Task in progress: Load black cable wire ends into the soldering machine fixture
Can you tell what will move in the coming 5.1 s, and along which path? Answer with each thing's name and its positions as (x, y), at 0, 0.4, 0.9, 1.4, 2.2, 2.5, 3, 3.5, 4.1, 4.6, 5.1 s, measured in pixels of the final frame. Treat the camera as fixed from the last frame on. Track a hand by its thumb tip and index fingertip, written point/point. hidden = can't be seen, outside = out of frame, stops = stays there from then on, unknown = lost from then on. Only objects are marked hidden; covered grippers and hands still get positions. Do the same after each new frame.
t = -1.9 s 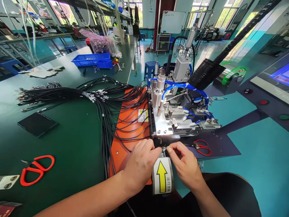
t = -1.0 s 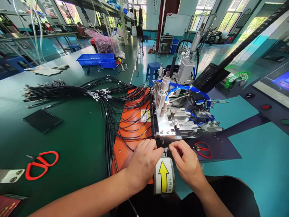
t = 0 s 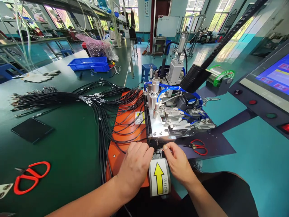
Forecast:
black cable with stripped wire ends: (121, 150) (121, 150) (128, 148) stops
black cable with stripped wire ends: hidden hidden hidden (113, 173) (164, 158) (163, 157) stops
left hand: (148, 154)/(152, 155) (146, 156)/(151, 155) (146, 163)/(151, 152) (150, 164)/(156, 153) (162, 164)/(162, 166) (160, 162)/(160, 166) (159, 161)/(158, 165) stops
right hand: (164, 145)/(164, 153) (163, 144)/(164, 154) (153, 202)/(155, 212) (138, 203)/outside (175, 166)/(174, 158) (175, 166)/(171, 157) (173, 166)/(168, 157) (169, 161)/(165, 161) (170, 161)/(168, 158) (171, 155)/(168, 153) (172, 163)/(167, 156)

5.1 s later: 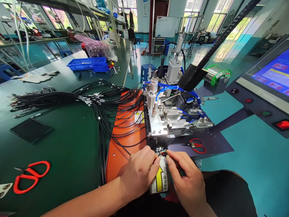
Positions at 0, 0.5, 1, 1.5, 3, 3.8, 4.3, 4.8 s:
black cable with stripped wire ends: (160, 155) (160, 156) (161, 156) (160, 158) (161, 155) (159, 149) stops
left hand: (158, 160)/(156, 164) (157, 158)/(155, 164) (158, 159)/(155, 167) (158, 159)/(155, 167) (158, 158)/(156, 165) (151, 155)/(159, 151) stops
right hand: (171, 161)/(166, 154) (169, 155)/(164, 158) (165, 154)/(163, 157) (163, 154)/(163, 158) (166, 148)/(165, 154) (164, 145)/(162, 149) stops

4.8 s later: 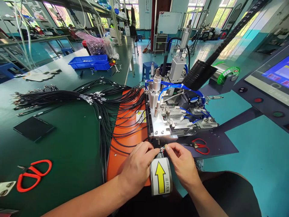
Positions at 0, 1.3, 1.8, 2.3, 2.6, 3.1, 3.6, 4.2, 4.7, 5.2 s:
left hand: (154, 156)/(160, 152) (154, 156)/(160, 152) (155, 156)/(160, 152) (154, 156)/(160, 153) (155, 156)/(160, 153) (155, 156)/(160, 153) (155, 155)/(160, 153) (155, 156)/(160, 152) (155, 156)/(160, 153) (150, 153)/(154, 154)
right hand: (166, 146)/(164, 150) (165, 152)/(163, 158) (164, 151)/(164, 159) (163, 152)/(162, 156) (164, 153)/(163, 158) (164, 152)/(163, 159) (165, 152)/(164, 158) (166, 149)/(166, 155) (165, 145)/(164, 151) (166, 146)/(165, 152)

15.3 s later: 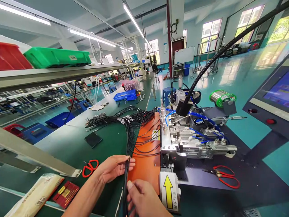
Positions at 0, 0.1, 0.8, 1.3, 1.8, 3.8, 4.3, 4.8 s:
bunch of black cables: (127, 164) (128, 164) (130, 163) (129, 163) (131, 162) (133, 156) stops
black cable with stripped wire ends: hidden hidden hidden hidden (139, 162) (168, 170) (170, 169) (169, 166)
left hand: (132, 158)/(129, 159) (133, 158)/(131, 159) (133, 158)/(131, 157) (138, 164)/(132, 165) (139, 166)/(136, 163) (166, 171)/(172, 174) (167, 171)/(171, 172) (165, 169)/(169, 172)
right hand: (125, 181)/(125, 195) (126, 178)/(127, 191) (134, 172)/(135, 176) (133, 173)/(137, 171) (137, 168)/(141, 163) unknown

